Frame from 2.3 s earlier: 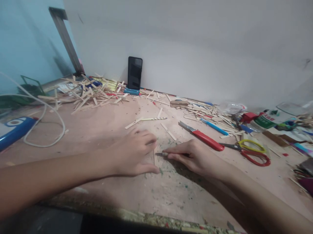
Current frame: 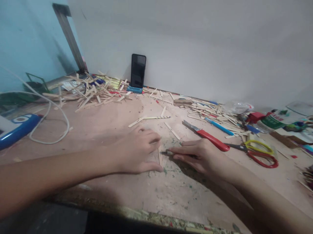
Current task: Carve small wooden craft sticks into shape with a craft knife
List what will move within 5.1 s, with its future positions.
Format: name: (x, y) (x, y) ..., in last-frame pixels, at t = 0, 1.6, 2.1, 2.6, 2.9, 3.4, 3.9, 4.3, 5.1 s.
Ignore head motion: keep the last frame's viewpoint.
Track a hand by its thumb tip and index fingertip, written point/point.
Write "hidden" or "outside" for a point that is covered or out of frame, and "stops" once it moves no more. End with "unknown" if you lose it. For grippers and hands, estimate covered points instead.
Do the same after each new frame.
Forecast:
small flat wooden craft stick: (160, 155) (160, 156) (160, 156) (160, 156) (156, 161) (153, 160) (159, 149) (158, 149) (164, 157)
left hand: (164, 172)/(158, 150) (163, 172)/(156, 150) (163, 171)/(157, 150) (163, 171)/(158, 150) (160, 158)/(152, 152) (150, 145)/(155, 153) (153, 147)/(152, 151) (147, 148)/(151, 156) (149, 151)/(153, 160)

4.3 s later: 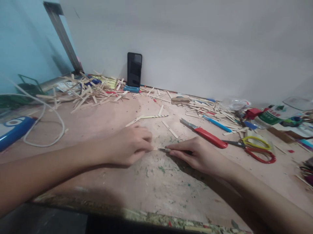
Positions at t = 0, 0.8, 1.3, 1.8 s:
craft knife with a slim wooden handle: (168, 150) (172, 149) (178, 159) (179, 167)
small flat wooden craft stick: (156, 148) (162, 156) (164, 165) (161, 169)
left hand: (145, 148)/(149, 156) (147, 151)/(151, 160) (147, 157)/(150, 168) (153, 164)/(142, 176)
right hand: (165, 156)/(164, 152) (169, 153)/(169, 152) (181, 157)/(173, 159) (180, 168)/(182, 182)

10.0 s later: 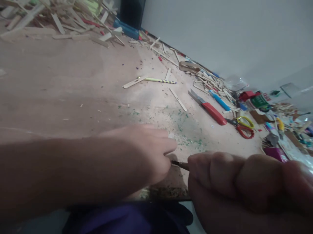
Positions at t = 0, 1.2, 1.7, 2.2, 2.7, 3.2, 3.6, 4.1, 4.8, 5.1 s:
craft knife with a slim wooden handle: (185, 166) (200, 165) (218, 163) (243, 160) (205, 153) (195, 152) (191, 153) (190, 159) (185, 155) (186, 154)
small flat wooden craft stick: (172, 159) (169, 161) (171, 153) (172, 153) (170, 153) (169, 151) (169, 151) (166, 149) (170, 150) (169, 150)
left hand: (151, 166)/(145, 175) (142, 157)/(146, 172) (160, 145)/(170, 158) (158, 133)/(157, 147) (161, 146)/(152, 162) (154, 148)/(146, 162) (148, 148)/(144, 161) (141, 152)/(139, 161) (143, 156)/(139, 162) (143, 158)/(139, 162)

